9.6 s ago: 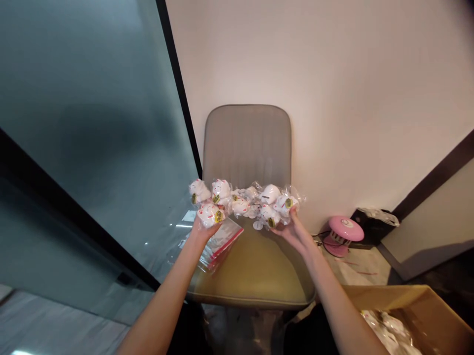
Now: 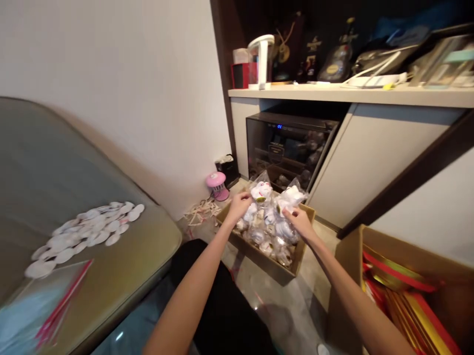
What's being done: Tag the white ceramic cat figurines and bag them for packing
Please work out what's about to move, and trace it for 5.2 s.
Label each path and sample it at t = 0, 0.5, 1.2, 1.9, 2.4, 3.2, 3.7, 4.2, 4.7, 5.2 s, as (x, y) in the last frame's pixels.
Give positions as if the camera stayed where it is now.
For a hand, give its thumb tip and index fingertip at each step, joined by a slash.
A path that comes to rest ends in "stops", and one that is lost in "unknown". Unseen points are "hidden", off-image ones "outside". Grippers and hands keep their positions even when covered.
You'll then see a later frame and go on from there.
bunch of bagged white cat figurines: (260, 192) (269, 219) (257, 216) hidden hidden hidden hidden hidden hidden hidden
bunch of bagged white cat figurines: (290, 200) (286, 221) (274, 220) hidden hidden hidden hidden hidden hidden hidden
stack of clear zip bags with red seals: (41, 311) (41, 311) (41, 311) (41, 311) (52, 318) (84, 303) (87, 289) (94, 272) stops
left hand: (254, 199)/(255, 201) (273, 215)/(270, 214) (265, 234)/(264, 230) (149, 235)/(152, 223) outside outside outside unknown
right hand: (283, 210)/(284, 216) (282, 225)/(286, 226) unknown

